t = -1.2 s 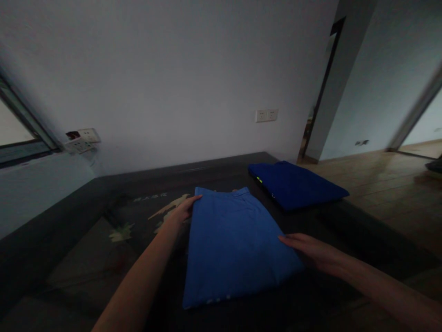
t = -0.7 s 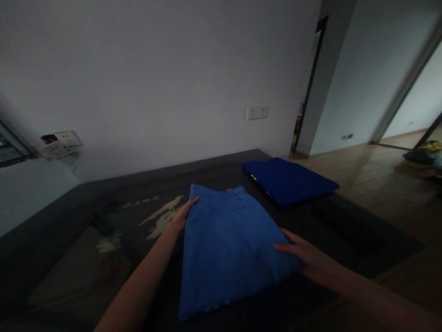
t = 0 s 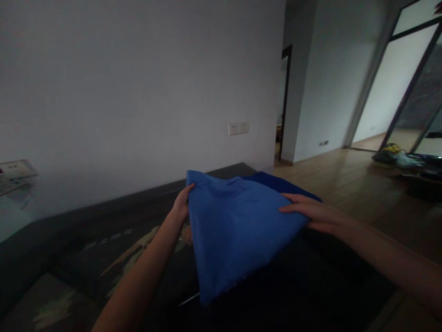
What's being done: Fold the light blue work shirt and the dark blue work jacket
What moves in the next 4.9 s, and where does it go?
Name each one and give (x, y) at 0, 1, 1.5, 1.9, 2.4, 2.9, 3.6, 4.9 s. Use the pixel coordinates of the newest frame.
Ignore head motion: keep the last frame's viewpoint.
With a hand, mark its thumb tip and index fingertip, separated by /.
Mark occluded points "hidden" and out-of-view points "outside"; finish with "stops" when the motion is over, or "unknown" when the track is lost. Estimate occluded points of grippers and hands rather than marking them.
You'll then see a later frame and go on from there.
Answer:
light blue work shirt: (236, 225) (273, 196) (272, 198) (272, 194) (266, 197) (273, 194) stops
left hand: (197, 187)/(202, 186) (236, 177)/(237, 175) unknown
right hand: (278, 210)/(268, 197) (306, 185)/(297, 181) (303, 189)/(296, 188) (282, 177)/(284, 182) (268, 174)/(268, 173) (264, 170)/(264, 166) (237, 182)/(235, 177) unknown

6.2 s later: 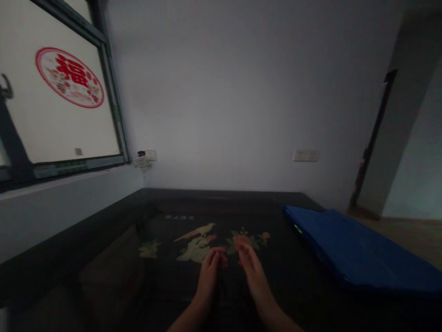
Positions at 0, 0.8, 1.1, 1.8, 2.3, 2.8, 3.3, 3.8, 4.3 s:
left hand: (222, 250)/(226, 251) (241, 274)/(242, 289) (241, 275)/(243, 290) (241, 280)/(242, 290) (241, 280)/(243, 292) (241, 281)/(244, 290) (240, 281)/(244, 286) (240, 283)/(242, 293) (239, 282)/(242, 293)
right hand: (241, 250)/(237, 245) (238, 275)/(232, 269) (237, 275)/(232, 270) (236, 278)/(231, 270) (235, 277)/(229, 270) (235, 278)/(229, 272) stops

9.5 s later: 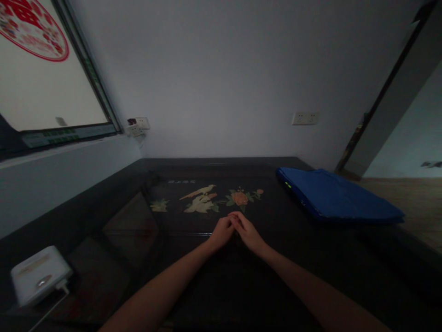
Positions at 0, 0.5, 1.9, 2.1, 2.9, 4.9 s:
light blue work shirt: (335, 194) (335, 194) (335, 194) (335, 194) (338, 193) (261, 213)
right hand: (232, 219)/(229, 217) (232, 219)/(229, 218) (231, 219)/(228, 219) (232, 219)/(227, 219) (309, 193)/(310, 192) (266, 237)/(258, 221)

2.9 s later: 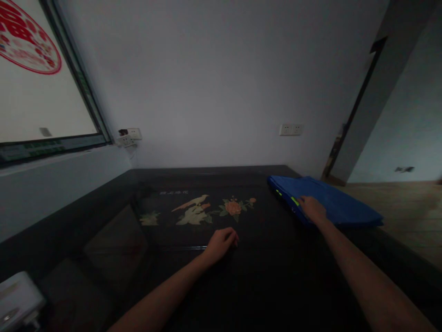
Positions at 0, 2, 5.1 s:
light blue work shirt: (323, 199) (252, 223) (241, 253)
right hand: (298, 200)/(298, 199) (259, 247)/(251, 231) (329, 225)/(325, 224)

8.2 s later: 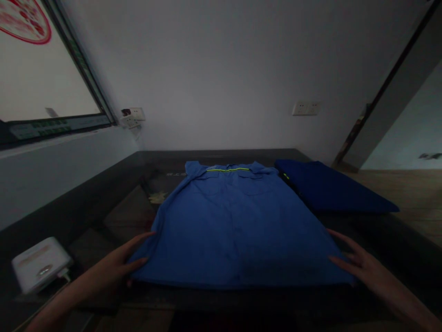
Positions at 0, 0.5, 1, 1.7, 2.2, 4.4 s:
light blue work shirt: (233, 216) (233, 218) (232, 217) (231, 216) (232, 215) (216, 235)
right hand: (330, 251)/(325, 229) (328, 248)/(325, 240) (251, 275)/(250, 278) (245, 259)/(246, 259) (245, 260)/(242, 255) (267, 204)/(266, 201)

